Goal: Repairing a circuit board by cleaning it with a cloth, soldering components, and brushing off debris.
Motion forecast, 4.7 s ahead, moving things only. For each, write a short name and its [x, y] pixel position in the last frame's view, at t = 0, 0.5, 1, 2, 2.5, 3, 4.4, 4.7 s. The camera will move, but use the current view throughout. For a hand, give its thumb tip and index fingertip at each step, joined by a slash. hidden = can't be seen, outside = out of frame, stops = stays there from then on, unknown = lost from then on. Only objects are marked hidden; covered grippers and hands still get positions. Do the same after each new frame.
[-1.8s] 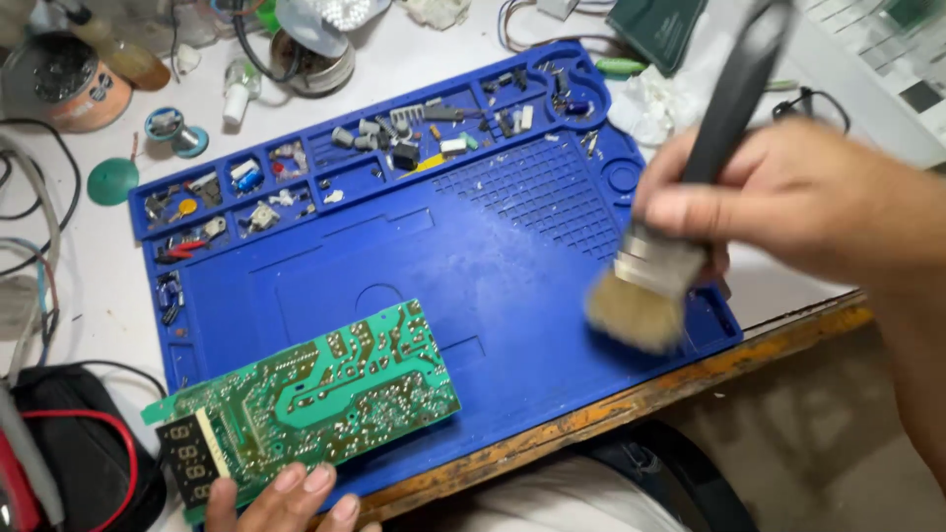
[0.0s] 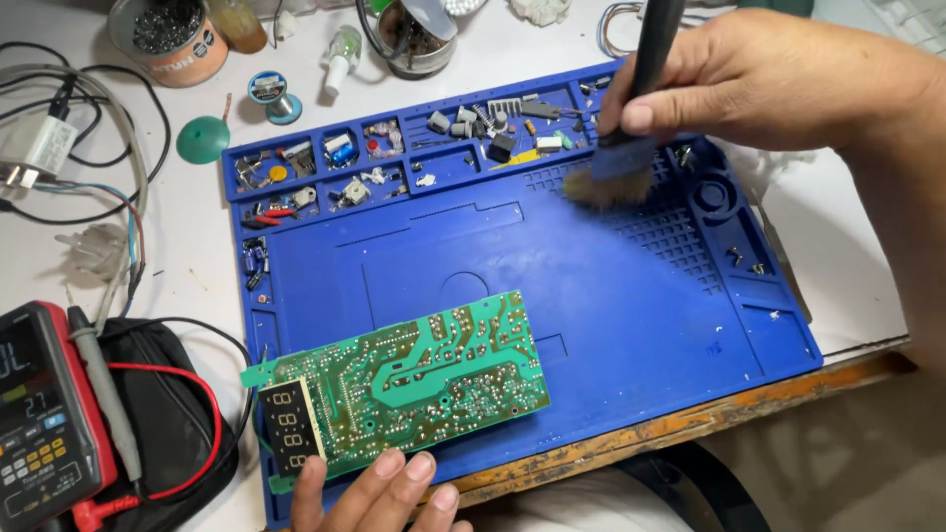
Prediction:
black-handled paintbrush: [639, 100] [715, 68] [743, 85] [693, 111] [730, 112] [726, 120] [765, 306] [849, 360]
green circuit board with display: [399, 387] [394, 383] [392, 386] [391, 390] [389, 386] [390, 388] hidden [376, 379]
right hand: [646, 107]/[616, 117] [730, 49]/[696, 55] [730, 50]/[717, 71] [695, 124]/[671, 141] [714, 136]/[690, 158] [695, 152]/[672, 171] [766, 280]/[741, 293] [823, 309]/[788, 317]

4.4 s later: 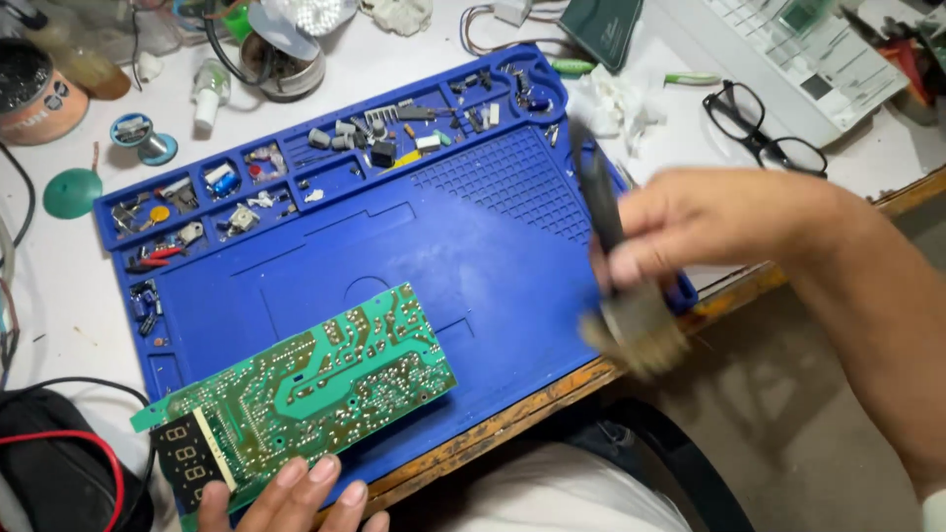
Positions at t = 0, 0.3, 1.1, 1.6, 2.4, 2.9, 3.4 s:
black-handled paintbrush: [618, 259] [682, 291] [684, 347] [796, 221] [666, 157] stops
green circuit board with display: hidden [295, 404] [300, 399] [311, 394] [332, 384] [389, 354] [374, 359]
right hand: [623, 237]/[612, 253] [668, 252]/[648, 266] [676, 294]/[658, 307] [762, 239]/[724, 235] [509, 382]/[489, 306] [513, 365]/[514, 268] [500, 373]/[493, 274]

